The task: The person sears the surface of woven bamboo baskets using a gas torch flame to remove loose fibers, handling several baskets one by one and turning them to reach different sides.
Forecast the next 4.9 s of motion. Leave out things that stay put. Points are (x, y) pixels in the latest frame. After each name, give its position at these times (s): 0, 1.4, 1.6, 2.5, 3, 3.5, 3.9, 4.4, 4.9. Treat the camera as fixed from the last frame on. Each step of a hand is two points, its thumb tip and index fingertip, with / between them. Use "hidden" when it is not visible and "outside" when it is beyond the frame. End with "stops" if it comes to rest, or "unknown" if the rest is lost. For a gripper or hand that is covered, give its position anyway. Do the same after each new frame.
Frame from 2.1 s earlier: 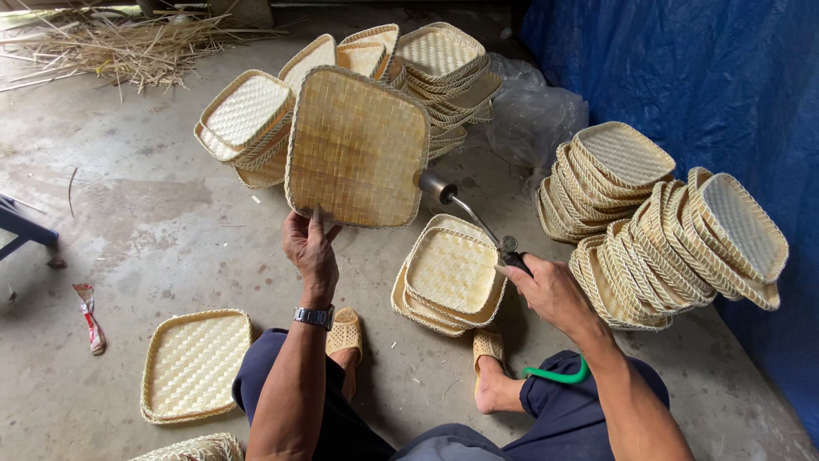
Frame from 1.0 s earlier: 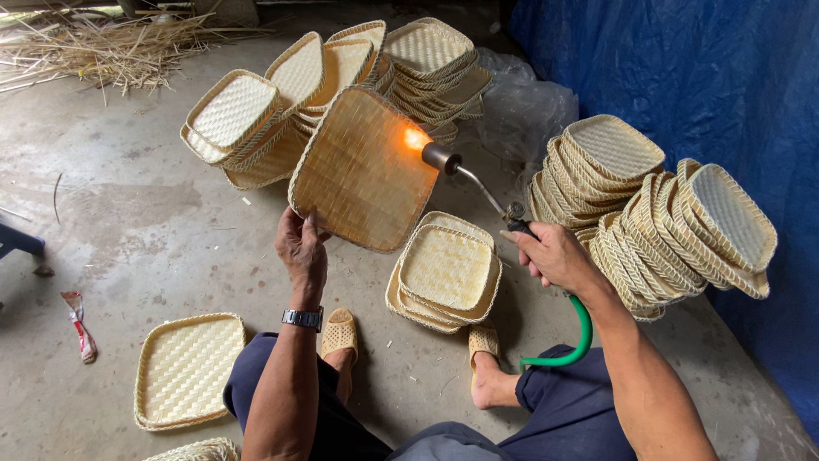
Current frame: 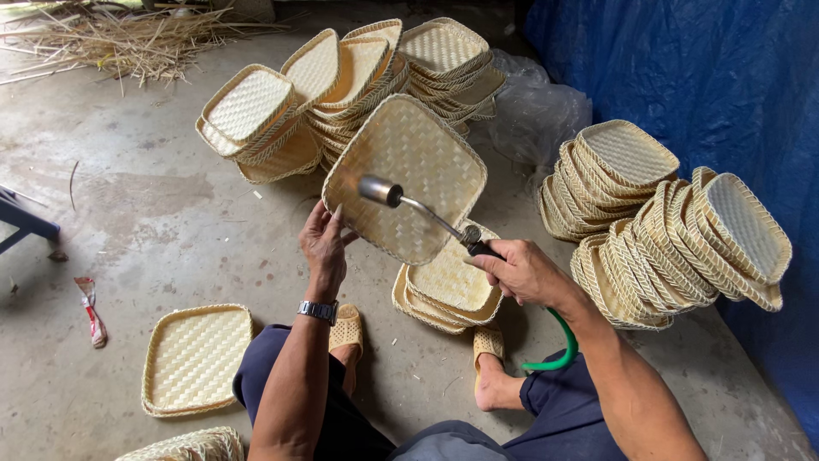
gas torch with green hose: (442, 222) (528, 232) (525, 242) (476, 264) (456, 272) (450, 250) (458, 233) (474, 213) (491, 215)
square woven bamboo basket: (404, 178) (375, 196) (376, 212) (341, 223) (353, 224) (366, 212) (367, 208) (365, 208) (359, 208)
left hand: (337, 209)/(333, 192) (307, 201)/(303, 182) (312, 200)/(311, 188) (334, 212)/(337, 194) (333, 217)/(336, 212) (320, 226)/(331, 217) (319, 224)/(325, 220) (320, 224)/(325, 221) (315, 217)/(319, 220)
right hand: (476, 257)/(489, 275) (558, 272)/(565, 296) (556, 273)/(565, 299) (516, 300)/(533, 322) (492, 305)/(503, 324) (486, 286)/(491, 302) (496, 269)/(502, 287) (507, 255)/(518, 273) (532, 255)/(544, 277)

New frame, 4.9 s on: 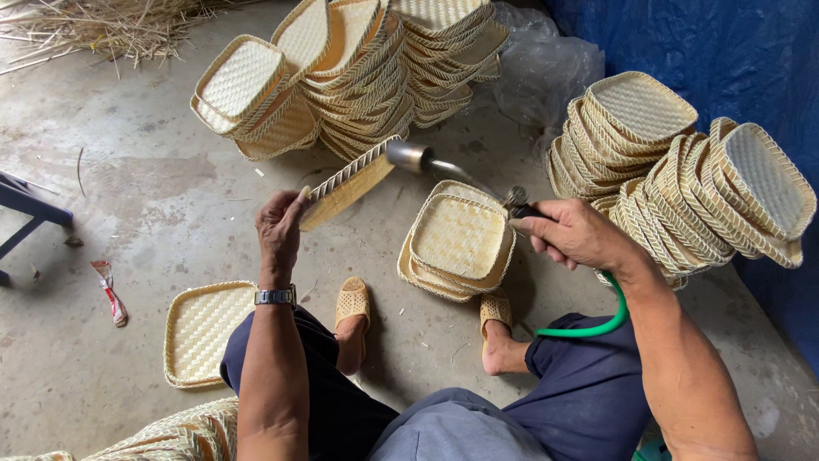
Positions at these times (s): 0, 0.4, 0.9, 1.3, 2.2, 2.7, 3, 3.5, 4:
gas torch with green hose: (480, 186) (521, 184) (537, 186) (523, 210) (476, 210) (456, 186) (516, 131) (487, 151) (528, 147)
square woven bamboo basket: (348, 184) (357, 186) (348, 167) (339, 156) (339, 163) (367, 183) (396, 190) (480, 224) (452, 250)
left hand: (304, 196)/(309, 199) (272, 195)/(284, 195) (253, 194)/(258, 187) (254, 196)/(260, 182) (261, 196)/(278, 183) (284, 199)/(292, 197) (310, 226)/(327, 213) (387, 225)/(376, 198) (393, 218)/(401, 222)
right hand: (523, 225)/(536, 248) (557, 221)/(572, 247) (578, 226)/(593, 254) (567, 240)/(577, 265) (511, 247)/(524, 269) (490, 224)/(499, 243) (502, 192)/(508, 196) (506, 222)/(507, 204) (525, 208)/(543, 206)

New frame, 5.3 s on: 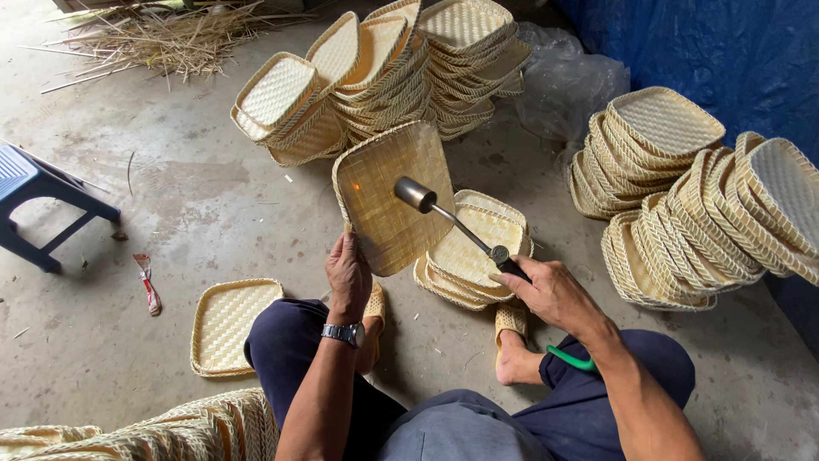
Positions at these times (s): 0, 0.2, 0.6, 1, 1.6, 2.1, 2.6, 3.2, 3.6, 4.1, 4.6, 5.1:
gas torch with green hose: (471, 234) (480, 225) (455, 266) (466, 248) (464, 251) (477, 247) (504, 232) (501, 220) (484, 221) (521, 212) (477, 218) (491, 208)
square woven bamboo basket: (394, 196) (388, 195) (363, 172) (331, 165) (334, 164) (336, 152) (335, 154) (364, 181) (376, 188) (374, 191) (374, 200) (253, 269)
left hand: (346, 235)/(356, 226) (339, 235)/(350, 225) (321, 228)/(328, 217) (302, 229)/(308, 216) (300, 225)/(306, 213) (289, 216)/(295, 203) (269, 199)/(278, 190) (291, 199)/(304, 193) (306, 199)/(321, 194) (301, 199)/(316, 192) (323, 201)/(332, 198) (277, 279)/(276, 279)
right hand: (504, 274)/(504, 264) (505, 269)/(513, 261) (493, 305)/(492, 288) (500, 301)/(501, 288) (495, 299)/(490, 285) (515, 287)/(514, 277) (538, 268)/(546, 288) (537, 258)/(539, 275) (517, 262)/(517, 273) (545, 257)/(557, 281) (504, 255)/(512, 271) (526, 250)/(537, 269)

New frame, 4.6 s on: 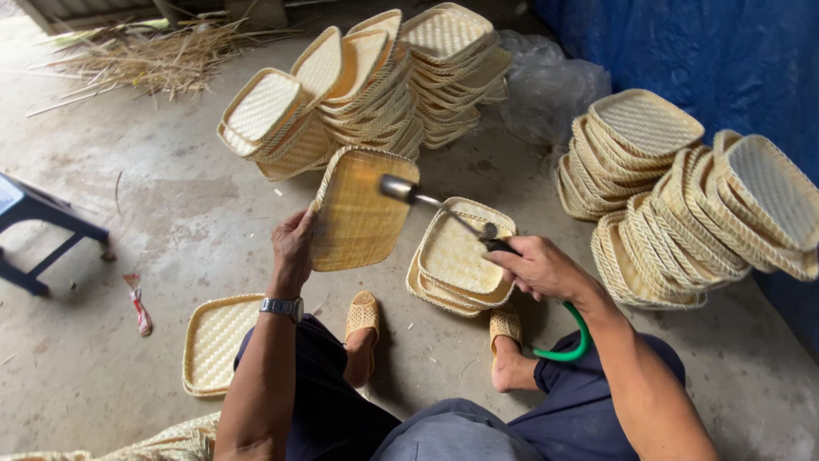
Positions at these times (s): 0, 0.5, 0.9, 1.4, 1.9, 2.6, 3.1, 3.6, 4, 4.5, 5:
gas torch with green hose: (463, 223) (478, 212) (500, 205) (477, 194) (457, 189) (440, 190) (449, 195) (484, 188) (514, 183) (502, 172) (505, 173)
square woven bamboo basket: (363, 207) (244, 281) (214, 356) (207, 359) (217, 354) (221, 351) stops
left hand: (311, 211)/(320, 207) (268, 290)/(267, 291) (258, 373)/(262, 370) (262, 356)/(263, 356) (274, 353)/(272, 352) (251, 394)/(246, 401) (242, 398)/(233, 413) (279, 335)/(270, 331) (367, 234)/(359, 219) (424, 275)/(410, 272) (415, 271)/(415, 277)
right hand: (491, 258)/(500, 275) (514, 253)/(526, 271) (513, 235)/(524, 250) (426, 314)/(436, 329) (382, 330)/(392, 344) (384, 330)/(394, 343) (412, 312)/(422, 325) unknown

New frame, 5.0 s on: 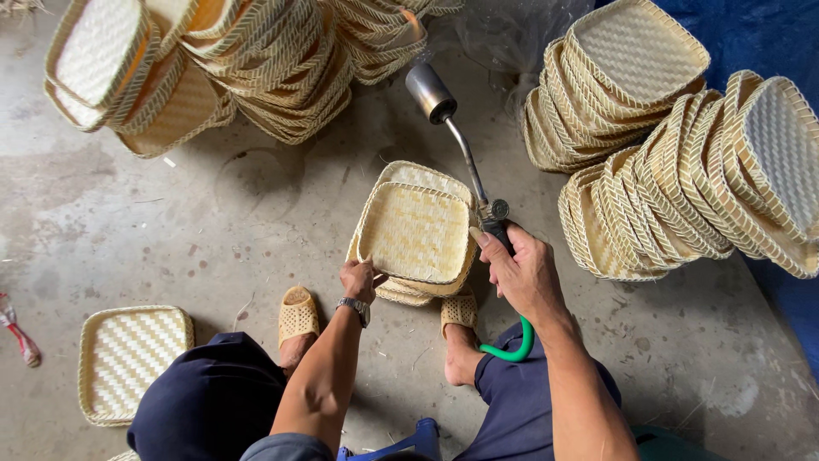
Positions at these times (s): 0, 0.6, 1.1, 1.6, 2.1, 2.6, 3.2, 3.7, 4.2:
gas torch with green hose: (475, 175) (438, 238) (529, 225) (496, 230) (365, 299) (367, 298) (387, 267) (409, 250) (425, 251)
square woven bamboo basket: (413, 234) (260, 125) (224, 238) (234, 234) (128, 175) (115, 183) (130, 187) (143, 191) (174, 204)
left hand: (369, 254)/(369, 259) (222, 198)/(216, 198) (254, 263)/(253, 251) (211, 229)/(194, 237) (121, 252)/(118, 256) (102, 245)/(99, 252) (92, 240)/(94, 244) (85, 241)/(92, 238) (96, 238)/(101, 236)
right hand: (480, 236)/(484, 251) (464, 294)/(475, 303) (527, 280)/(522, 293) (505, 287)/(505, 302) (409, 349)/(412, 325) (409, 344)/(415, 325) (419, 323)/(434, 316) (444, 309)/(463, 313) (459, 303)/(481, 318)

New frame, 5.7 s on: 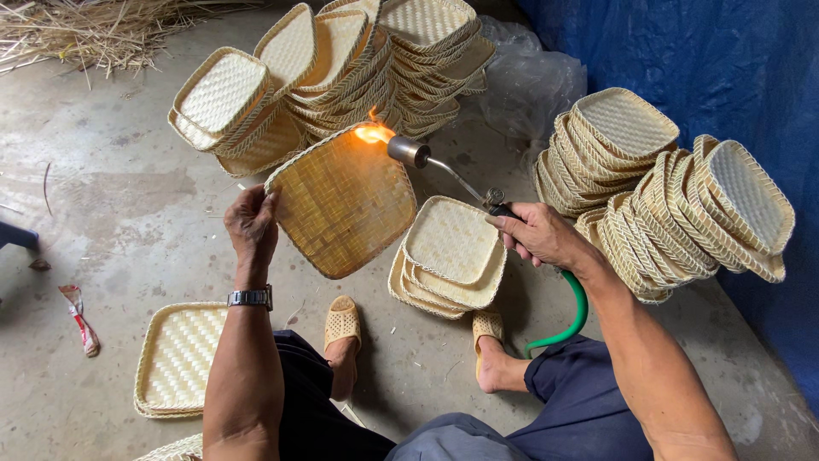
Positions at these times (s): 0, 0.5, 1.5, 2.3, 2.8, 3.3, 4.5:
gas torch with green hose: (467, 186) (430, 202) (418, 168) (441, 161) (517, 128) (520, 139) (425, 175)
square woven bamboo basket: (342, 200) (349, 211) (363, 237) (418, 248) (433, 188) (424, 186) (391, 158)
left hand: (273, 191)/(271, 187) (287, 191)/(283, 185) (347, 204)/(343, 193) (372, 220)/(342, 180) (367, 248)/(368, 232) (355, 228)/(363, 218) (334, 216)/(332, 197)
right hand: (493, 220)/(504, 242) (465, 234)/(470, 247) (434, 238)/(458, 218) (457, 215)/(470, 203) (501, 185)/(513, 188) (512, 184)/(518, 196) (448, 221)/(451, 237)

